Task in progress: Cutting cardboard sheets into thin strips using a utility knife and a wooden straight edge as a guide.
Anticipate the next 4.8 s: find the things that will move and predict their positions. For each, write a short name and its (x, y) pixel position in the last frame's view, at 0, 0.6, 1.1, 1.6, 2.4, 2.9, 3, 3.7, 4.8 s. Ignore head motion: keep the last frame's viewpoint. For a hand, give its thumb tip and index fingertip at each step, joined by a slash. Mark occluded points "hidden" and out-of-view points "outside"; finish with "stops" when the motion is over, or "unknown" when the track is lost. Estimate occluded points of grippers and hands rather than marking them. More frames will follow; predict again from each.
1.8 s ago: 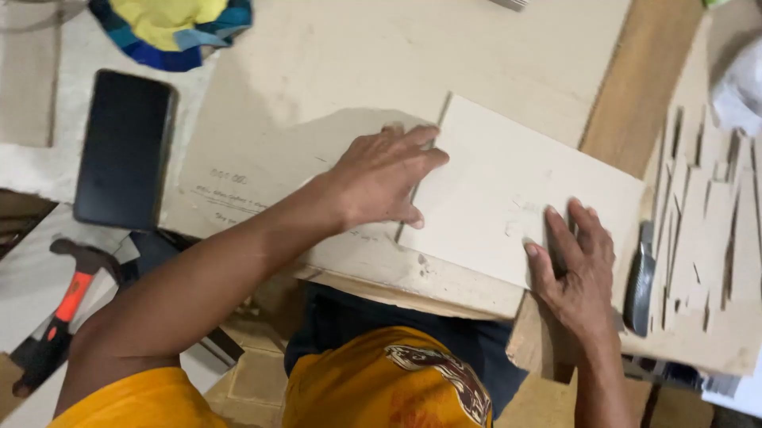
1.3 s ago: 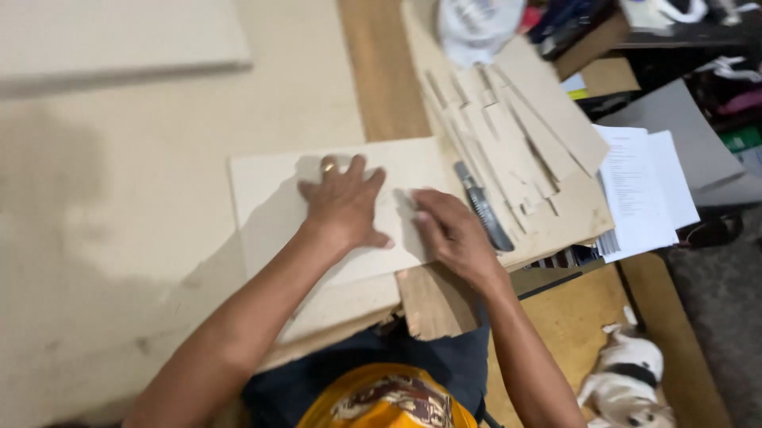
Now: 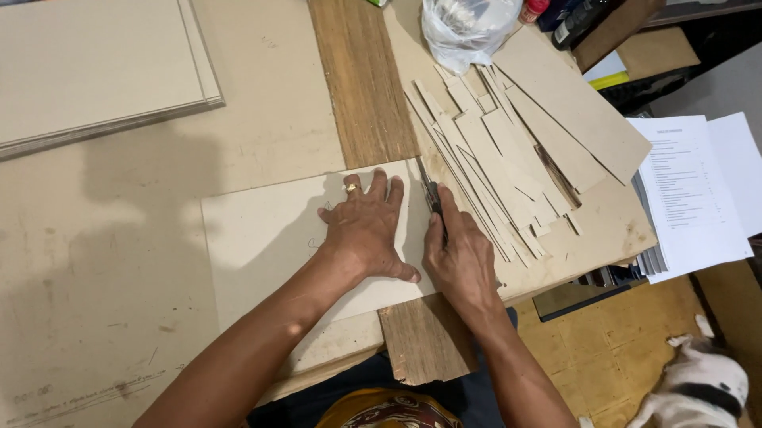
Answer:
utility knife: (433, 200) (422, 194) (420, 196) (445, 283) (452, 332) (445, 233) (437, 215) (421, 197) (456, 336)
left hand: (403, 280)/(395, 186) (403, 280)/(395, 186) (407, 285)/(395, 187) (422, 288)/(397, 180) (419, 287)/(395, 179) (421, 288)/(399, 179) (416, 287)/(397, 185) (408, 286)/(398, 186) (421, 289)/(398, 177)
right hand: (440, 219)/(444, 191) (429, 210)/(429, 181) (424, 210)/(421, 181) (454, 319)/(451, 276) (457, 378)/(462, 325) (447, 265)/(454, 227) (442, 243)/(444, 208) (425, 210)/(424, 180) (463, 377)/(468, 326)

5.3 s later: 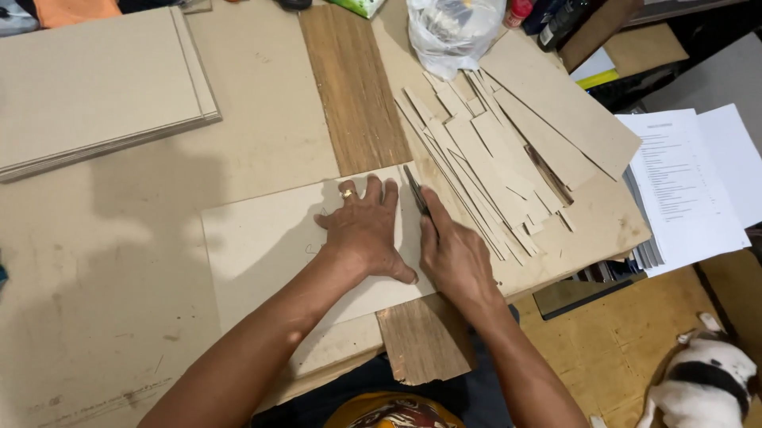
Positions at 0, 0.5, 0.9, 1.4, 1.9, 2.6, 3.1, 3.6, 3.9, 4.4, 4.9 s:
utility knife: (419, 200) (412, 198) (425, 238) (450, 327) (435, 222) (411, 196) (437, 273) (455, 334) (471, 230) (416, 200) (411, 196)
right hand: (427, 223)/(426, 191) (419, 213)/(416, 185) (427, 259)/(424, 228) (457, 371)/(457, 318) (444, 252)/(443, 216) (415, 208)/(412, 178) (444, 298)/(440, 260) (474, 373)/(471, 319) (474, 266)/(474, 230) (424, 220)/(419, 188) (416, 212)/(415, 181)

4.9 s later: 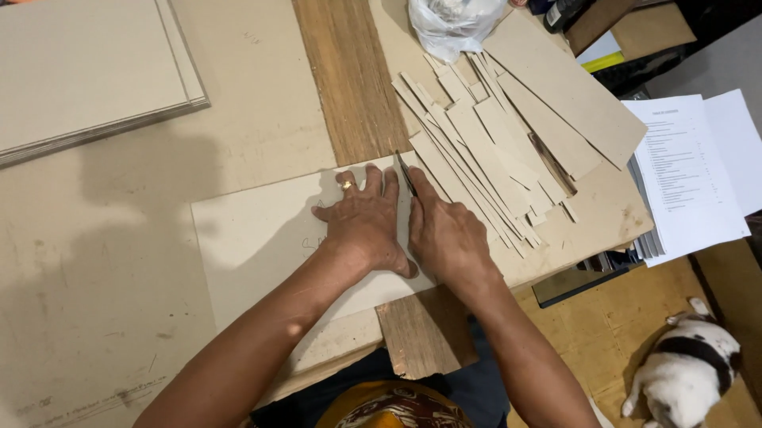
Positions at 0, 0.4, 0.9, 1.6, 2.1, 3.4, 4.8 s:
utility knife: (411, 187) (429, 246) (450, 324) (493, 338) (497, 326) (422, 196) (444, 293)
left hand: (398, 277)/(390, 179) (398, 278)/(387, 180) (413, 284)/(388, 175) (415, 286)/(389, 175) (419, 291)/(391, 175) (411, 282)/(388, 180) (415, 280)/(388, 172)
right hand: (416, 203)/(415, 170) (440, 278)/(436, 239) (457, 362)/(457, 313) (493, 365)/(500, 321) (495, 351)/(506, 307) (428, 216)/(429, 182) (453, 333)/(454, 284)

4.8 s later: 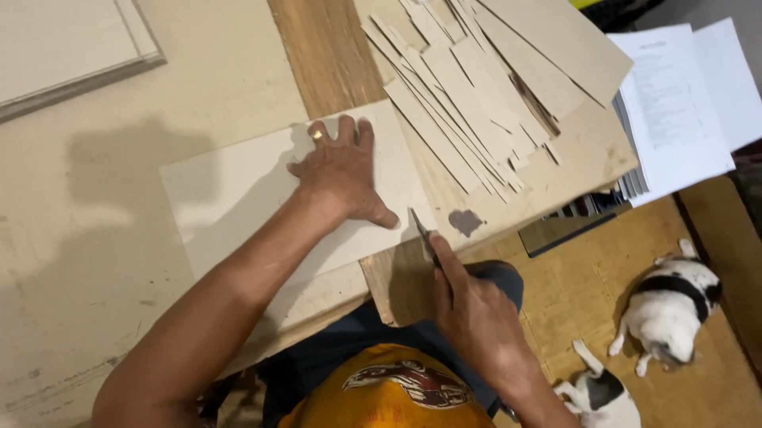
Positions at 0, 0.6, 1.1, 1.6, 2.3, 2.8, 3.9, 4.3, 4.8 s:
utility knife: (427, 244) (464, 247) (396, 140) (387, 134) (439, 272) (446, 167) (386, 134) (423, 225) (444, 266)
left hand: (397, 232)/(362, 124) (397, 232)/(364, 120) (388, 232)/(362, 131) (387, 232)/(364, 130) (397, 234)/(363, 124) (387, 231)/(363, 131) (378, 230)/(365, 132) (402, 233)/(366, 122) (399, 233)/(366, 121)
right hand: (438, 282)/(436, 234) (469, 282)/(474, 237) (405, 162)/(400, 127) (392, 154)/(391, 120) (449, 312)/(449, 262) (454, 201)/(456, 164) (395, 150)/(388, 119) (432, 255)/(429, 214) (458, 298)/(456, 249)

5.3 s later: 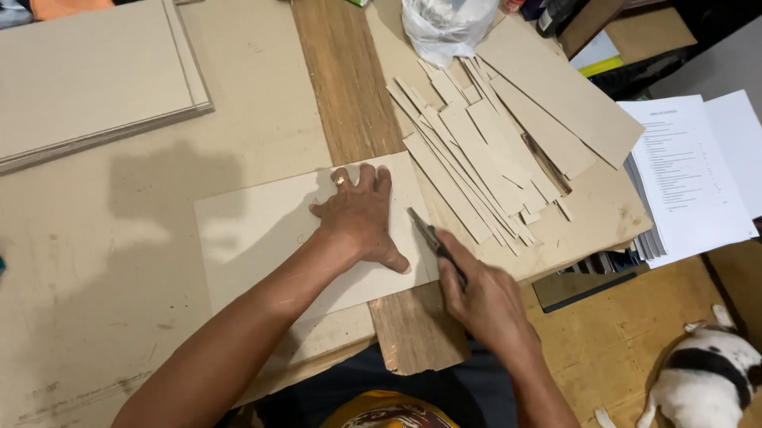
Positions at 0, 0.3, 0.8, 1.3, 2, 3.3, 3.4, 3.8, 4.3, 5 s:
utility knife: (435, 243) (439, 216) (401, 186) (422, 250) (448, 323) (401, 186) (400, 185) (421, 248) (444, 312) (406, 186)
left hand: (407, 277)/(382, 173) (396, 276)/(379, 180) (395, 280)/(381, 180) (394, 274)/(381, 179) (406, 278)/(381, 170) (392, 275)/(381, 176) (388, 275)/(380, 178) (389, 272)/(380, 175) (407, 276)/(380, 169) (398, 276)/(381, 176)
right hand: (444, 268)/(442, 228) (448, 247)/(447, 211) (410, 207)/(405, 175) (437, 282)/(430, 245) (461, 370)/(462, 321) (408, 210)/(405, 176) (407, 203)/(404, 173) (428, 273)/(423, 239) (455, 359)/(456, 309) (413, 206)/(409, 174)

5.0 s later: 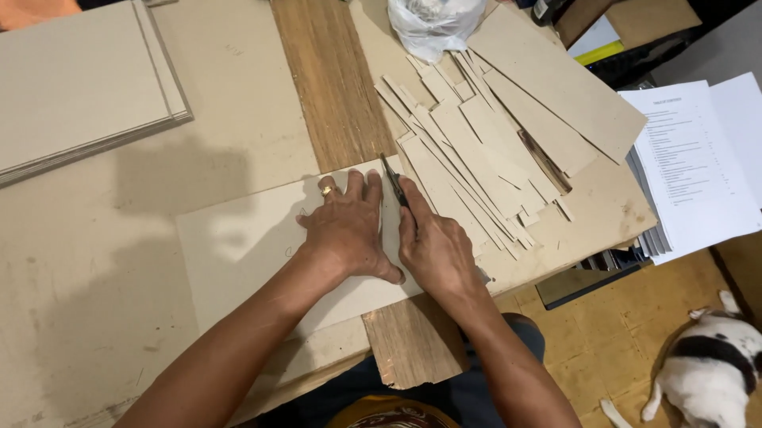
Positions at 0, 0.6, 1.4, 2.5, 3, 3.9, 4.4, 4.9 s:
cardboard template marked SAMPLE: (299, 253) (299, 253) (299, 253) (299, 253) (299, 253) (303, 265) (322, 253) (374, 193)
plain cardboard sheets: (396, 166) (396, 166) (396, 166) hidden hidden (176, 290) (180, 289) (181, 241)
utility knife: (399, 193) (401, 205) (402, 197) (435, 219) (485, 255) (477, 244) stops
thin cardboard strip: hidden hidden hidden (451, 182) (468, 174) (468, 174) (468, 174) hidden
left hand: (393, 287)/(373, 181) (376, 276)/(374, 179) (389, 286)/(374, 181) (389, 285)/(372, 182) (391, 285)/(371, 181) (231, 329)/(186, 285) (209, 324)/(199, 295) (138, 281)/(163, 258)
right hand: (407, 214)/(401, 179) (407, 227)/(405, 194) (412, 219)/(406, 183) (441, 248)/(442, 208) (480, 274)/(488, 236) (414, 281)/(423, 248) (440, 272)/(448, 242) (458, 277)/(471, 242)

